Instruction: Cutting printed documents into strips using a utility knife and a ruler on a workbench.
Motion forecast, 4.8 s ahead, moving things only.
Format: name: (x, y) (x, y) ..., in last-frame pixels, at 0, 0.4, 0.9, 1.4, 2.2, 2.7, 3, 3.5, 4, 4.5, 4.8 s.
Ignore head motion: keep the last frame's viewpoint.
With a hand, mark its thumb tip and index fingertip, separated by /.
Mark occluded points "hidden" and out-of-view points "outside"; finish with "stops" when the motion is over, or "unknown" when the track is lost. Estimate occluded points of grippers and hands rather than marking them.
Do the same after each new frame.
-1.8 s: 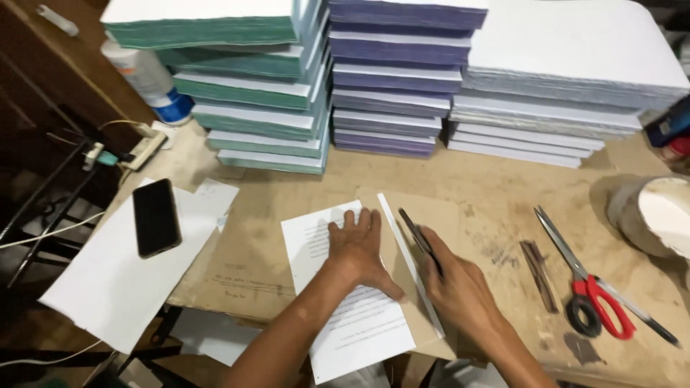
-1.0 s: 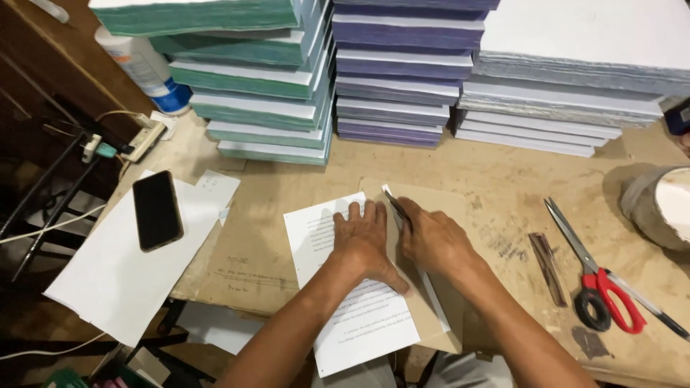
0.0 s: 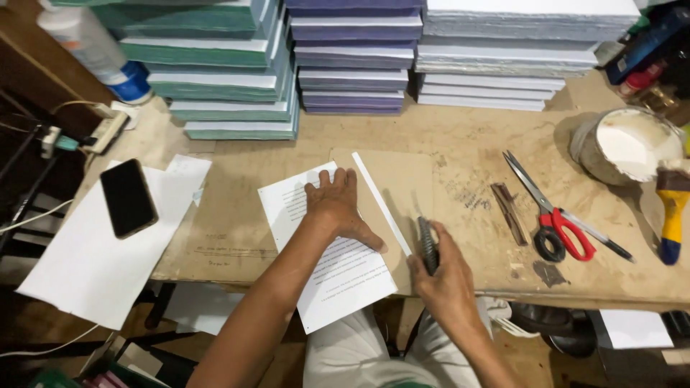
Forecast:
utility knife: (428, 246) (416, 239) (426, 245) (439, 241) (489, 287) (461, 333) (463, 288) (466, 199) (475, 206) stops
cardboard strip ruler: (377, 228) (379, 227) (379, 227) (379, 227) (379, 227) (379, 227) (334, 268) (325, 270) (387, 232) (512, 189) (512, 189)
printed paper sheet: (327, 250) (327, 248) (327, 248) (327, 248) (327, 248) (324, 245) (276, 251) (268, 251) (270, 262) (346, 234) (291, 180)
thin white paper offcuts: (382, 205) (380, 206) (391, 208) (400, 205) (436, 227) hidden hidden hidden hidden hidden hidden
left hand: (382, 252)/(351, 170) (383, 253)/(350, 171) (382, 253)/(361, 172) (382, 253)/(361, 173) (383, 346)/(378, 345) (329, 302)/(338, 297) (249, 298)/(251, 285) (254, 295)/(251, 288) (231, 297)/(223, 288) (284, 275)/(278, 260) (229, 250)/(213, 229)
right hand: (411, 261)/(428, 222) (416, 263)/(426, 227) (418, 267)/(432, 234) (435, 269)/(444, 225) (489, 320)/(486, 282) (482, 347)/(472, 320) unknown

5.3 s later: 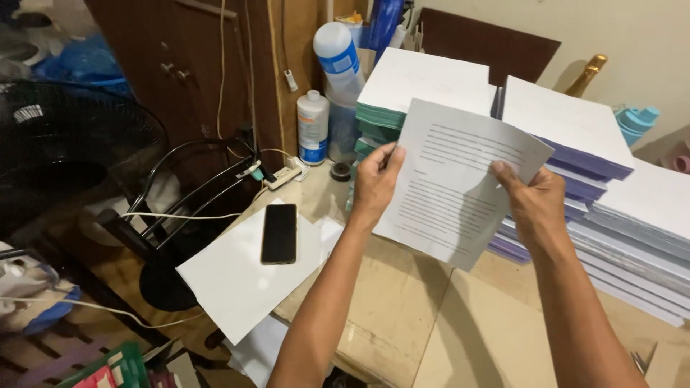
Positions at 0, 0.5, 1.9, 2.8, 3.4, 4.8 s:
cardboard strip ruler: (663, 369) (663, 369) (663, 369) outside outside (529, 373)
printed paper sheet: (458, 181) (453, 176) (446, 329) (496, 374) (494, 359) (491, 353)
left hand: (405, 152)/(408, 145) (397, 144)/(405, 140) (462, 262)/(448, 267) (502, 313)/(497, 318) (476, 335)/(477, 317) (474, 334)/(496, 324)
right hand: (494, 165)/(494, 162) (490, 159)/(494, 158) (498, 381)/outside outside outside outside

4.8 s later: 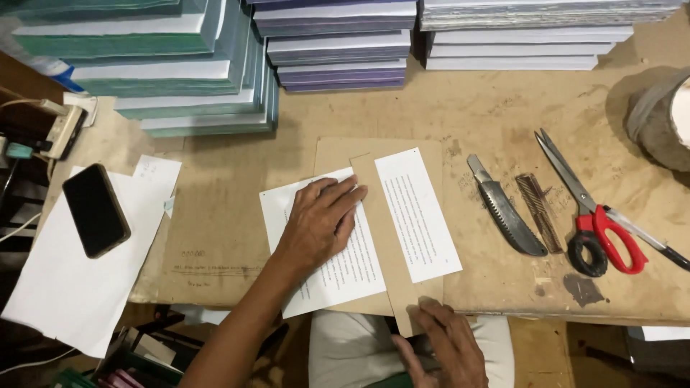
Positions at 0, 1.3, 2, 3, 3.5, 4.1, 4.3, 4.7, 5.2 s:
utility knife: (507, 212) (507, 212) (507, 212) (462, 199) (386, 187) (385, 207) (400, 246) (425, 306) (429, 245)
cardboard strip ruler: (387, 246) (390, 248) (391, 248) (385, 256) (377, 257) (372, 254) (374, 255) (383, 254) (383, 261)
printed paper sheet: (350, 237) (353, 238) (352, 239) (341, 242) (331, 246) stops
left hand: (350, 210)/(363, 192) (351, 210)/(365, 191) (358, 216)/(365, 192) (384, 275)/(366, 185) stops
right hand: (393, 336)/(413, 309) (400, 331)/(414, 311) (401, 331)/(416, 312) (461, 224)/(466, 180) (395, 211)/(395, 172) (396, 234)/(393, 196) (410, 271)/(407, 231) (437, 349)/(441, 299) (442, 283)/(444, 237)

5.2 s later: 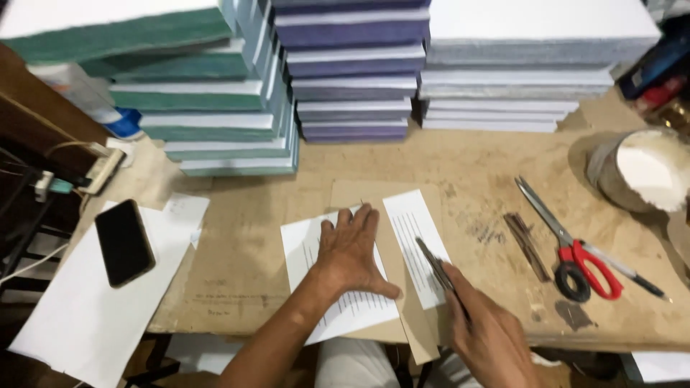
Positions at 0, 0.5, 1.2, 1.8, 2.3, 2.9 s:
utility knife: (437, 267) (394, 218) (421, 286) (444, 331) (392, 216) (420, 286)
right hand: (449, 303)/(448, 262) (404, 238)/(400, 215) (428, 317)/(422, 279) (467, 362)/(462, 315) (404, 235)/(399, 212) (434, 317)/(423, 283)

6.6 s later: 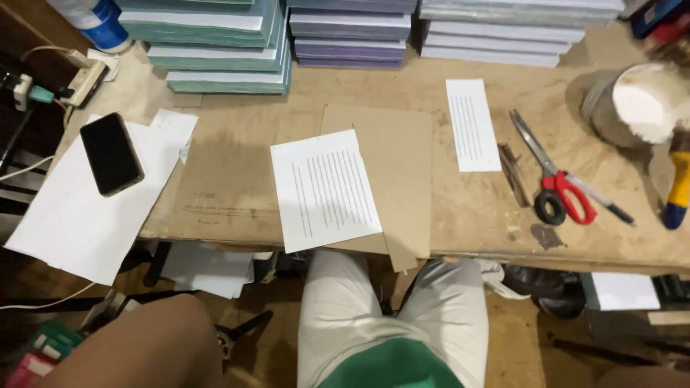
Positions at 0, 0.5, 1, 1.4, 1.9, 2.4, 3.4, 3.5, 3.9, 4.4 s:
utility knife: hidden hidden hidden (512, 201) (530, 221) stops
cardboard strip ruler: (384, 197) (384, 197) (384, 197) (384, 197) (449, 209) (433, 171) stops
printed paper sheet: (325, 190) (325, 190) (325, 190) (332, 205) (358, 209) (362, 215) (359, 209) (360, 210) (346, 216) (337, 215)
printed paper strip: (472, 125) (472, 125) (472, 125) (472, 125) (472, 125) (472, 125) (480, 124) (481, 124) (415, 183) (387, 188)

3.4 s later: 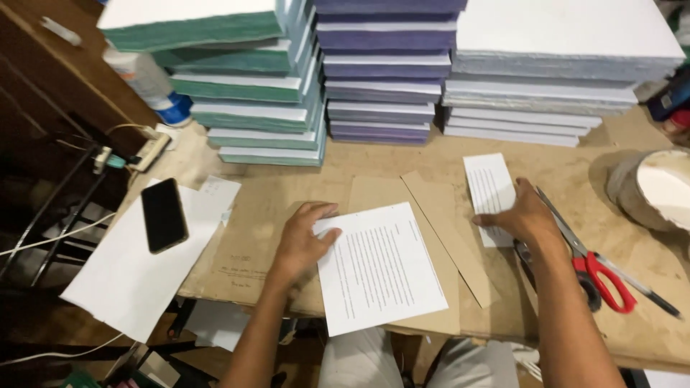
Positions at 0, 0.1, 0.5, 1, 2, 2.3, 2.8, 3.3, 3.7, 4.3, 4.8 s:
printed paper sheet: (379, 267) (381, 268) (367, 273) (359, 272) (377, 268) stops
printed paper strip: (493, 198) (495, 198) (433, 250) (407, 252) hidden hidden hidden hidden hidden hidden hidden
left hand: (339, 232)/(336, 208) (339, 230)/(341, 208) (376, 268)/(371, 245) (394, 294)/(386, 248) (379, 239)/(377, 213) (381, 239)/(379, 213) (379, 238)/(378, 213) (380, 238)/(378, 214) (379, 240)/(378, 215) (381, 239)/(378, 216) (382, 266)/(382, 242)
right hand: (476, 220)/(518, 180) (502, 206)/(504, 190) (445, 259)/(450, 242) (423, 268)/(431, 260) (427, 315)/(433, 297) (427, 313)/(435, 299) (429, 315)/(437, 298) (438, 316)/(442, 300) (443, 314)/(443, 300) stops

